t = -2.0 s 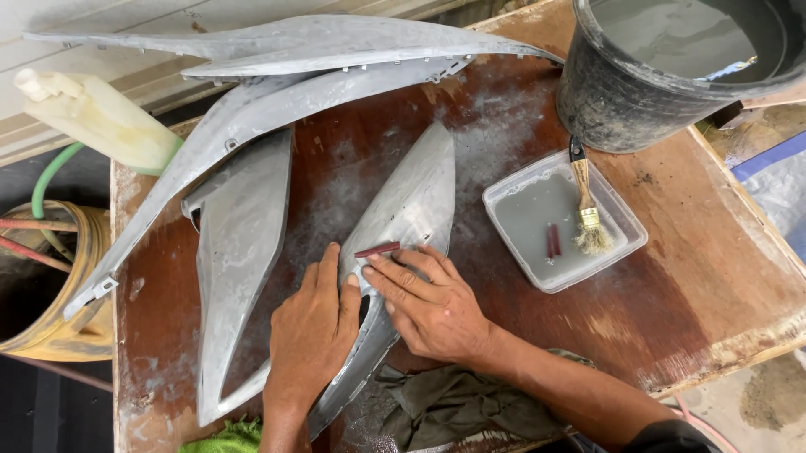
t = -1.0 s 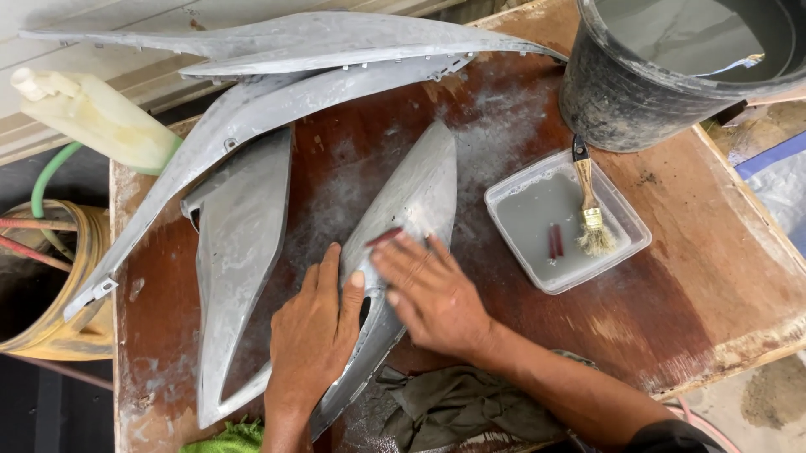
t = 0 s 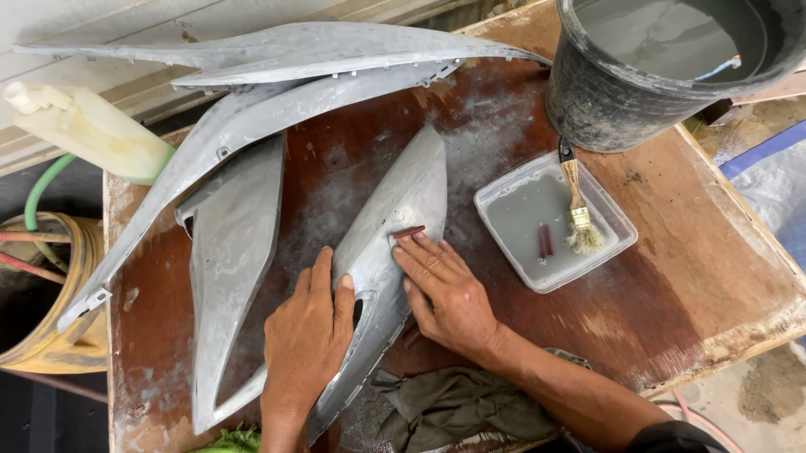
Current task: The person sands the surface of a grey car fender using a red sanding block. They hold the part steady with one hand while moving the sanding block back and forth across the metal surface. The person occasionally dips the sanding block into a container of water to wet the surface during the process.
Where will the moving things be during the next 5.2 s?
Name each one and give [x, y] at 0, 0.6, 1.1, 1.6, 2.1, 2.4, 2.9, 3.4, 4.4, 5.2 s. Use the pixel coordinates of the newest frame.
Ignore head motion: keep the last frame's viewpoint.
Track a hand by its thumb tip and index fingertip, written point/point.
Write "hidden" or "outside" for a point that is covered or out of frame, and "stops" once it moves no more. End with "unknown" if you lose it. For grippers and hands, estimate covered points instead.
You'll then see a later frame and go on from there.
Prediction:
red sanding block: [408, 233] [476, 199] [520, 222] [513, 224] [504, 230] [514, 228] [557, 212] [549, 223] [467, 235] [407, 256]
left hand: [344, 283]/[322, 255] [341, 284]/[317, 257] [346, 282]/[321, 256] [350, 286]/[322, 260] [416, 283]/[384, 241] [538, 264]/[523, 254] [540, 235]/[543, 192] [547, 241]/[544, 228] [448, 256]/[462, 228] [345, 275]/[329, 267]
right hand: [410, 285]/[397, 251] [482, 207]/[479, 197] [525, 233]/[518, 218] [514, 235]/[513, 225] [518, 246]/[502, 224] [521, 242]/[521, 232] [554, 229]/[556, 211] [566, 225]/[560, 220] [465, 260]/[453, 244] [401, 301]/[394, 265]

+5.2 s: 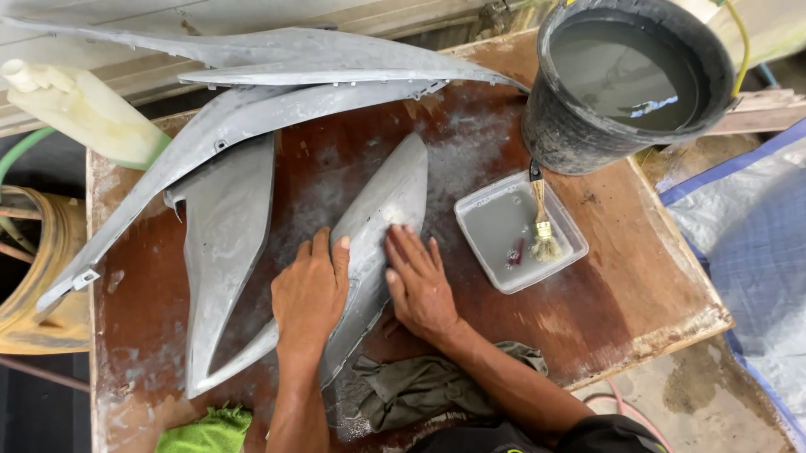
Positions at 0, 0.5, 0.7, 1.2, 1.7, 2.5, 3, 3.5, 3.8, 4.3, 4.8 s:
red sanding block: [397, 230] [426, 222] [450, 217] [506, 207] [405, 234] [414, 236] [405, 244] [385, 281] [399, 232] [402, 240] [410, 246]
left hand: [341, 241]/[325, 236] [409, 248]/[402, 215] [478, 251]/[479, 214] [483, 241]/[479, 219] [356, 243]/[344, 227] [363, 247]/[345, 226] [358, 246]/[347, 227] [358, 249]/[349, 226] [360, 255]/[349, 227] [376, 272]/[346, 229] [375, 270]/[342, 232]
right hand: [389, 271]/[385, 238] [417, 261]/[418, 224] [480, 243]/[480, 203] [495, 233]/[499, 211] [400, 272]/[392, 241] [412, 265]/[405, 234] [404, 275]/[396, 245] [382, 303]/[370, 279] [398, 262]/[390, 230] [396, 269]/[389, 239] [402, 271]/[398, 241]

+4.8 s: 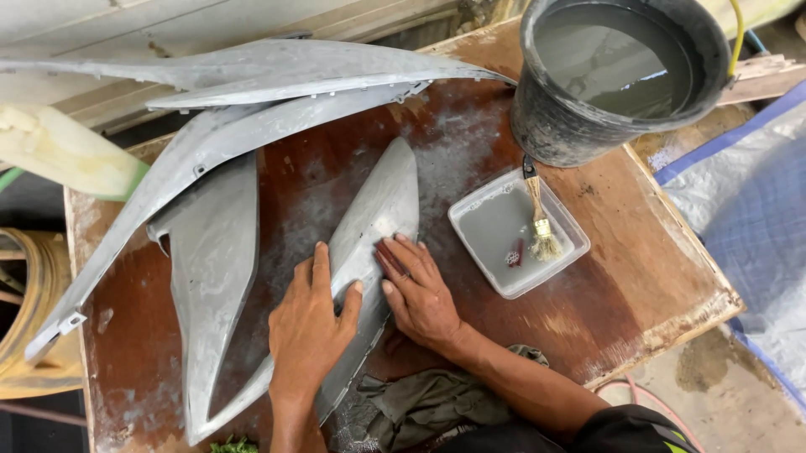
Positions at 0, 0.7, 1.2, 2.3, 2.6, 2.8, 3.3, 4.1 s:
red sanding block: [390, 257] [416, 228] [414, 225] [399, 222] [385, 231] [404, 209] [398, 206] [411, 200]
right hand: [385, 283]/[378, 253] [410, 248]/[411, 219] [407, 247]/[409, 220] [399, 246]/[395, 217] [384, 258]/[378, 226] [400, 231]/[396, 202] [395, 227]/[391, 199] [406, 222]/[405, 194]

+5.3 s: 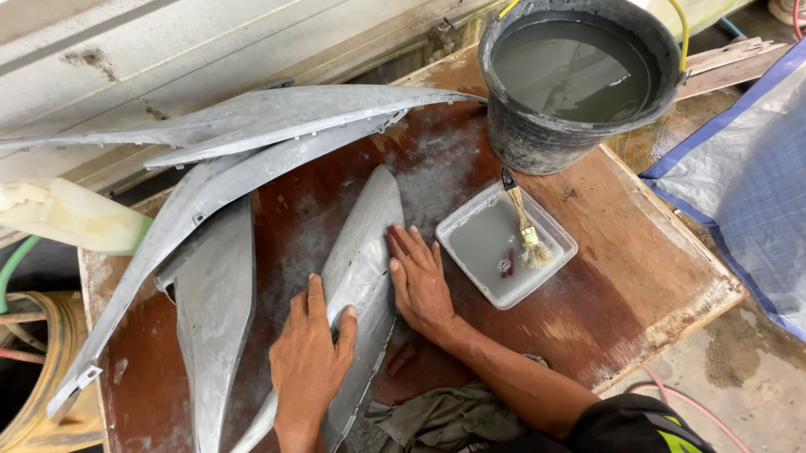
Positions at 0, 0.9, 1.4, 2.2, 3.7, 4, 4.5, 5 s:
red sanding block: [395, 240] [406, 231] [403, 243] [393, 260] [396, 224] [387, 230] [394, 210] [394, 201]
right hand: [393, 265]/[389, 235] [401, 252]/[400, 229] [399, 266]/[397, 243] [392, 287]/[387, 258] [394, 243]/[390, 219] [386, 251]/[380, 226] [391, 228]/[388, 206] [389, 222]/[387, 201]

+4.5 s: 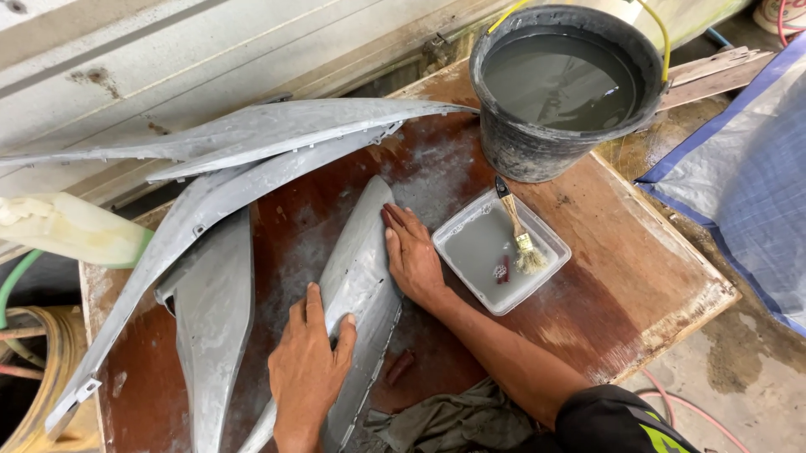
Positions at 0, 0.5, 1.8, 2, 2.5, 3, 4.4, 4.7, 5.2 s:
red sanding block: [390, 216] [390, 208] [385, 208] [377, 228] [378, 214] [386, 201] [386, 244] [380, 254] [396, 249]
right hand: [388, 234]/[384, 213] [386, 228]/[384, 208] [384, 226]/[378, 207] [378, 248]/[372, 223] [377, 232]/[372, 213] [385, 217]/[380, 197] [388, 264]/[380, 239] [385, 278]/[374, 253] [399, 271]/[394, 249]

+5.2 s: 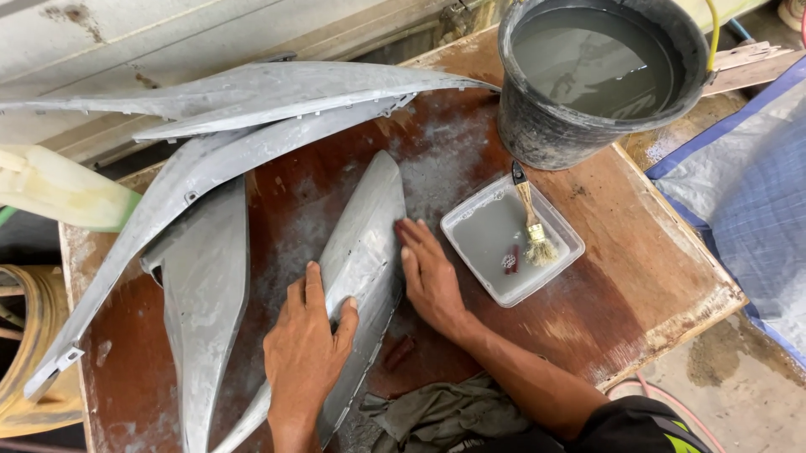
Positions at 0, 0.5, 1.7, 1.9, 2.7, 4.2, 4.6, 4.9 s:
red sanding block: [404, 232] [395, 255] [404, 243] [398, 255] [405, 231] [383, 218] [381, 212] [391, 175]
right hand: [406, 254]/[401, 231] [396, 279]/[391, 250] [399, 267]/[399, 241] [397, 281]/[391, 254] [403, 253]/[398, 231] [386, 240]/[376, 216] [384, 234]/[376, 211] [396, 189]/[390, 175]

